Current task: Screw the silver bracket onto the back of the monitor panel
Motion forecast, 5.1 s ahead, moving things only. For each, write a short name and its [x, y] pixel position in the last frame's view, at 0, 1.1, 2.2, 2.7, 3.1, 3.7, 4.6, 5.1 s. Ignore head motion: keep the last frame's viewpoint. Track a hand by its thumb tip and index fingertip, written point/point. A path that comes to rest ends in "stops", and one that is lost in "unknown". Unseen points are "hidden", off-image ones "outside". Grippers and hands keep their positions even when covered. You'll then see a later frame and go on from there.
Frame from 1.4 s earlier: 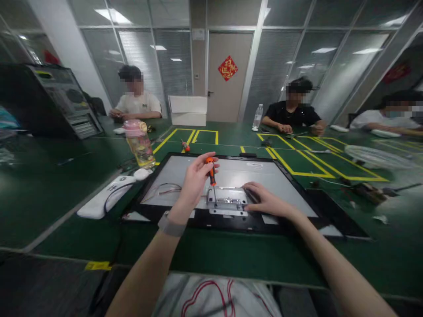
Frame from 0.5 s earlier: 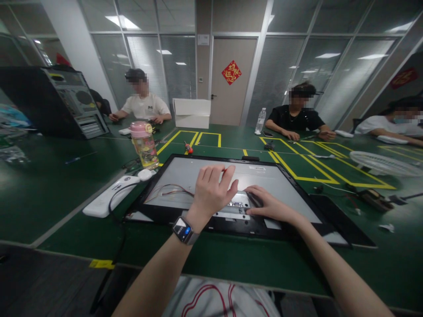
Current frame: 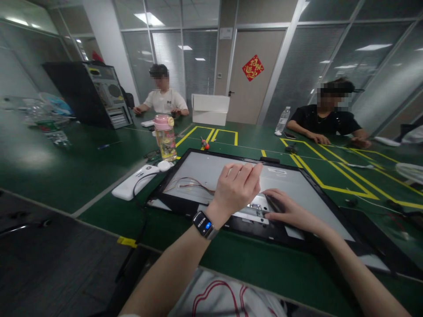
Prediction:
left hand: [256, 179]/[260, 165] [239, 163]/[248, 161] [242, 163]/[243, 160] [235, 158]/[241, 157] [235, 159]/[242, 158] [241, 162]/[245, 158] stops

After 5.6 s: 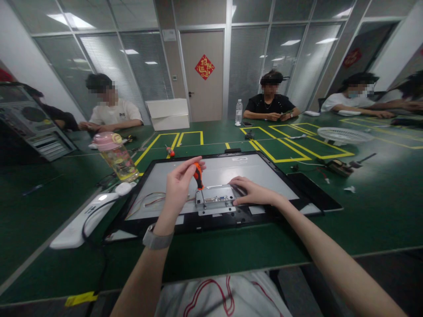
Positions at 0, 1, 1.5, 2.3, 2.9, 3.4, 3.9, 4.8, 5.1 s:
left hand: [196, 165]/[201, 159] [194, 165]/[201, 161] [195, 165]/[201, 162] [193, 164]/[200, 162] [193, 165]/[202, 161] [195, 164]/[199, 166] [198, 166]/[200, 168] [191, 165]/[199, 157] [199, 168]/[201, 160]

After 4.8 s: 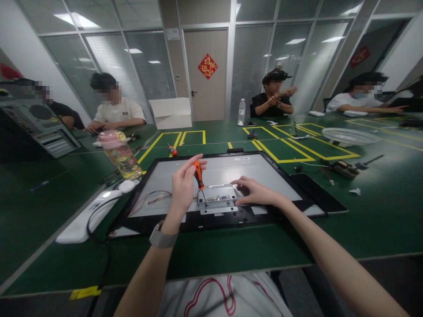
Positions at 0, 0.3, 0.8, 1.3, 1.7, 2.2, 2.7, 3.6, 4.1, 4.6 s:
left hand: [195, 163]/[202, 156] [202, 167]/[204, 159] [192, 163]/[200, 159] [202, 166]/[202, 161] [201, 165]/[203, 162] [199, 163]/[203, 160] [206, 168]/[204, 164] [206, 168]/[208, 163] [204, 166]/[206, 164] [202, 165]/[205, 162]

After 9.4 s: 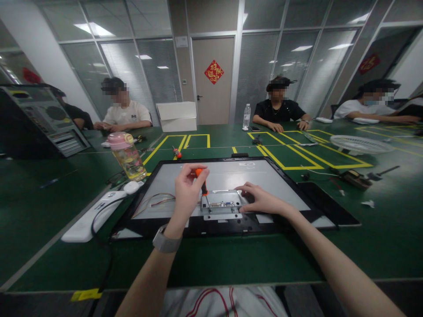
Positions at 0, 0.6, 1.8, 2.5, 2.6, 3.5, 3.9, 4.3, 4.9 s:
left hand: [207, 170]/[206, 169] [199, 166]/[207, 166] [205, 169]/[209, 166] [207, 171]/[208, 166] [201, 169]/[207, 164] [200, 170]/[209, 164] [198, 169]/[207, 166] [203, 170]/[206, 162] [205, 172]/[213, 169]

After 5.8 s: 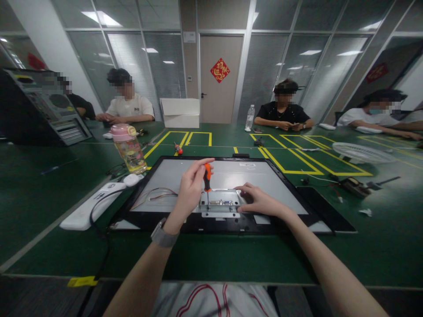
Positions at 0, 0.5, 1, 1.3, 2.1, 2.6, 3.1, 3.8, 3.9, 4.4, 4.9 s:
orange and black screwdriver: [207, 182] [205, 184] [206, 185] [207, 184] [208, 184] [213, 181] [223, 187] [248, 186] [243, 185] [230, 184] [239, 184]
left hand: [205, 167]/[214, 164] [203, 166]/[209, 167] [211, 169]/[212, 167] [208, 168]/[212, 169] [214, 174]/[219, 164] [213, 170]/[207, 160] [226, 180]/[220, 170] [254, 182]/[268, 186] [253, 177]/[263, 179] [232, 171]/[237, 168] [237, 178]/[249, 173]

